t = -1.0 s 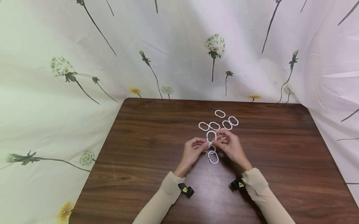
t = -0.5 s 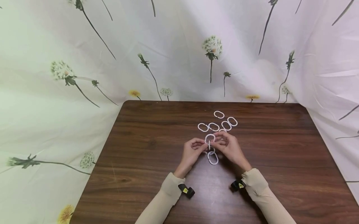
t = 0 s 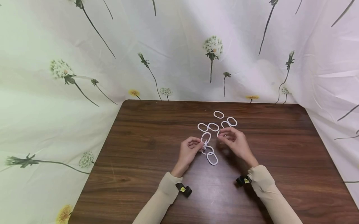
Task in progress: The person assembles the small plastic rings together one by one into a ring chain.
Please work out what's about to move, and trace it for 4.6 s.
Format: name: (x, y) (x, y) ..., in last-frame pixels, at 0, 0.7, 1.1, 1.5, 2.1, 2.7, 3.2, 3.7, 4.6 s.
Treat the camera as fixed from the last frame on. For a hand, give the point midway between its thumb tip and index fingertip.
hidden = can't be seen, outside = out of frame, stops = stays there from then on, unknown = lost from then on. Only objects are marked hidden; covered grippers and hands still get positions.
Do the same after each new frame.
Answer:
left hand: (195, 142) (191, 142) stops

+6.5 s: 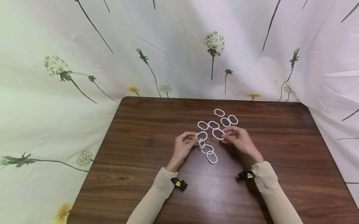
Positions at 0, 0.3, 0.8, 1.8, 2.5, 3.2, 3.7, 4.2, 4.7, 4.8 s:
white plastic ring: (219, 134) (215, 133) (210, 133) (207, 131) (207, 132) (204, 133) (206, 132) (205, 134) (201, 132) (201, 132)
right hand: (216, 134) (212, 133) (207, 134) (205, 132) (203, 134) (201, 134) (203, 134) (202, 135) (211, 130) (214, 129)

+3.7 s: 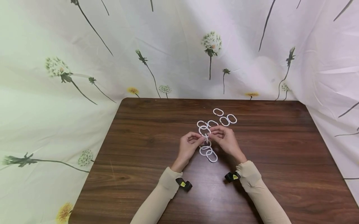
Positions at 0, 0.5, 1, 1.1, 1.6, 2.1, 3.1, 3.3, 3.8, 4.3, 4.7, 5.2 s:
left hand: (196, 138) (195, 137) (191, 136) stops
right hand: (202, 133) (201, 134) (210, 129) (213, 128) (222, 126) (229, 123) (228, 119) stops

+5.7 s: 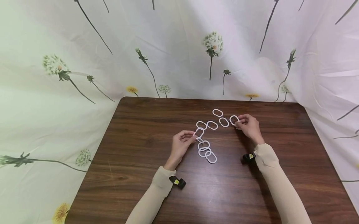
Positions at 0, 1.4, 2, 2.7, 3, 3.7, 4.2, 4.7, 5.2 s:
white plastic ring: (234, 120) (221, 124) (210, 125) (204, 127) (203, 127) (203, 128) stops
right hand: (229, 120) (216, 125) (206, 127) (200, 129) (199, 130) (200, 130) (201, 130) (198, 130) (196, 131)

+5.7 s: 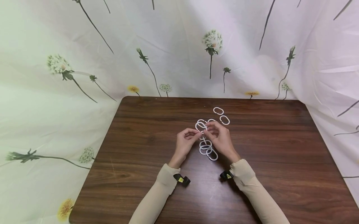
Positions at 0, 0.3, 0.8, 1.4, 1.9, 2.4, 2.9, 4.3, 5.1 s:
right hand: (197, 129) (198, 128) (199, 129) (206, 126) (212, 123) (217, 120) (221, 118) (218, 120) (221, 121)

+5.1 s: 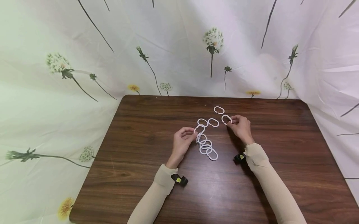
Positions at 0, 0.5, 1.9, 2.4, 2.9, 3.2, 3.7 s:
white plastic ring: (227, 119) (229, 120) (209, 121) (206, 122) (203, 122) stops
right hand: (222, 121) (224, 121) (206, 122) (202, 123) (200, 124) stops

